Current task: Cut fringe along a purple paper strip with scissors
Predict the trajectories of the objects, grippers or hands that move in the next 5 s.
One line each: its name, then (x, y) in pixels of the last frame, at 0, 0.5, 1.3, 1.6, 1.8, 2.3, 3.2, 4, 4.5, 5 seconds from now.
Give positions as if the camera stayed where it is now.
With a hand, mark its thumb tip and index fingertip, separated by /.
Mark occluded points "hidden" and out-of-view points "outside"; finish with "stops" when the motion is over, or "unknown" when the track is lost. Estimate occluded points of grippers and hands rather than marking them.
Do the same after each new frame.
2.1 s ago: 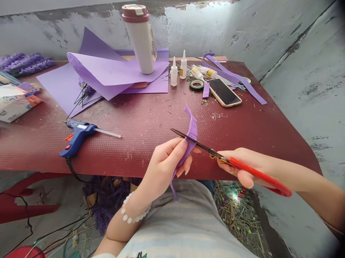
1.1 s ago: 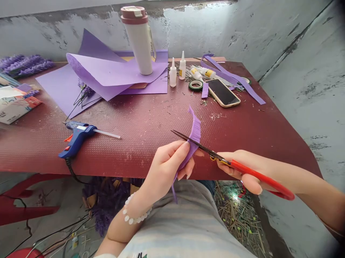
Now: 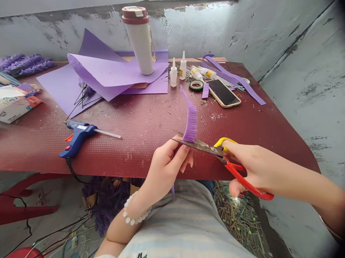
purple paper strip: (189, 136) (190, 137) (187, 144) (195, 136) (195, 135) (189, 142) (186, 145) (176, 142) (177, 142) (181, 142)
red and yellow handled scissors: (219, 153) (222, 155) (223, 147) (223, 149) (221, 149) (218, 154) (225, 156) (210, 131) (215, 130) (208, 132)
left hand: (191, 142)/(189, 156) (193, 142)/(192, 157) (202, 128)/(198, 145) (204, 130)/(200, 148) (201, 130)/(200, 147) (190, 137)/(196, 153) (189, 140)/(194, 154) (183, 130)/(183, 132) (183, 127)/(183, 137) (188, 130)/(188, 140)
right hand: (224, 187)/(232, 165) (222, 171)/(231, 169) (227, 164)/(235, 166) (236, 176)/(232, 169) (221, 173)/(233, 166) (216, 164)/(230, 173) (226, 190)/(235, 170) (215, 138)/(218, 134) (221, 135)/(223, 135) (215, 137)/(215, 137)

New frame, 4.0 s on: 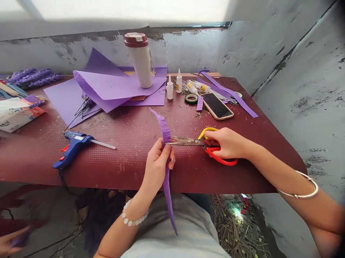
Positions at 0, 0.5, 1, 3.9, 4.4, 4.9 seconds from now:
red and yellow handled scissors: (203, 143) (208, 142) (202, 144) hidden (205, 152) (206, 154)
left hand: (174, 142)/(175, 144) (173, 139)/(175, 149) (179, 142)/(180, 152) (175, 144)/(182, 153) (176, 145)/(181, 157) (176, 146)/(182, 158)
right hand: (208, 150)/(210, 146) (214, 147)/(216, 147) (208, 149)/(209, 148) unknown

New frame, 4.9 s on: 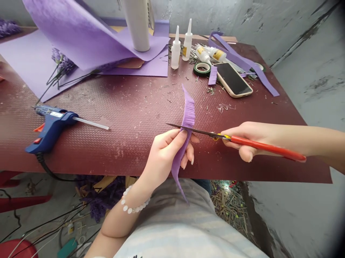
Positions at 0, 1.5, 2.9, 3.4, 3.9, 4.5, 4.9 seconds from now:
purple paper strip: (185, 140) (180, 144) (193, 148) (194, 153) (193, 147) stops
red and yellow handled scissors: (225, 138) (227, 133) hidden (234, 147) (233, 146) stops
left hand: (192, 128)/(198, 143) (187, 127)/(190, 142) (201, 136)/(213, 151) (203, 132)/(217, 152) (194, 126)/(212, 144) (197, 128)/(209, 145) (197, 128)/(210, 147)
right hand: (225, 161)/(240, 153) (234, 168)/(237, 145) unknown

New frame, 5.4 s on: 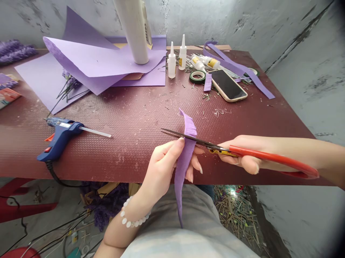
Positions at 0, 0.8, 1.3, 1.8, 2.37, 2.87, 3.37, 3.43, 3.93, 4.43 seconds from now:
purple paper strip: (185, 158) (180, 146) (182, 146) (182, 145) (183, 141) (184, 150) (189, 147) (189, 147) (187, 152) (181, 136)
red and yellow handled scissors: (225, 150) (219, 142) (216, 142) (217, 145) (221, 146) (225, 150) (230, 155) (230, 155) (229, 154) (225, 144)
left hand: (188, 137)/(203, 152) (185, 137)/(184, 151) (188, 137)/(187, 152) (187, 138)/(185, 156) (188, 138)/(186, 156) (187, 140)/(198, 155) (192, 140)/(203, 156) (192, 140)/(203, 156) (190, 140)/(204, 154) (187, 139)/(189, 155)
right hand: (231, 174)/(238, 162) (224, 182)/(222, 149) (223, 177)/(217, 149) (221, 183)/(222, 155) (225, 175)/(236, 157) unknown

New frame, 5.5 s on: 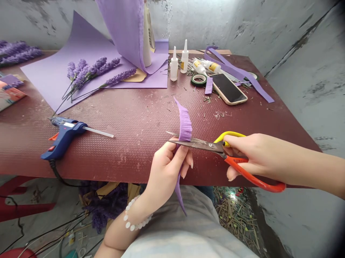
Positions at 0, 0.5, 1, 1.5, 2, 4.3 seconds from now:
purple paper strip: (184, 145) (184, 151) (187, 153) (183, 149) (184, 149) (189, 152)
red and yellow handled scissors: (220, 148) (228, 151) (232, 155) (221, 147) (219, 147) (230, 156)
left hand: (191, 140)/(188, 161) (191, 142)/(193, 158) (190, 143)/(199, 155) (189, 142)/(187, 158) (188, 141)/(188, 161) (190, 142)/(202, 156)
right hand: (222, 170)/(228, 160) (227, 171)/(237, 168) (242, 189)/(245, 172) (228, 189)/(222, 153) (222, 186)/(217, 152) (240, 192)/(242, 170)

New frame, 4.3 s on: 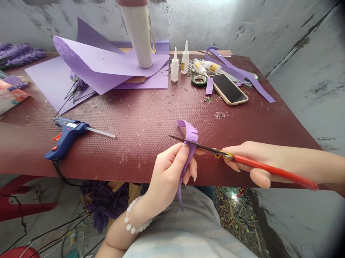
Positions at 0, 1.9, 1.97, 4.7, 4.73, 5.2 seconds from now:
purple paper strip: (190, 152) (181, 150) (179, 150) (189, 155) stops
left hand: (191, 142)/(203, 156) (188, 141)/(194, 149) (187, 140)/(192, 151) (191, 142)/(202, 159) stops

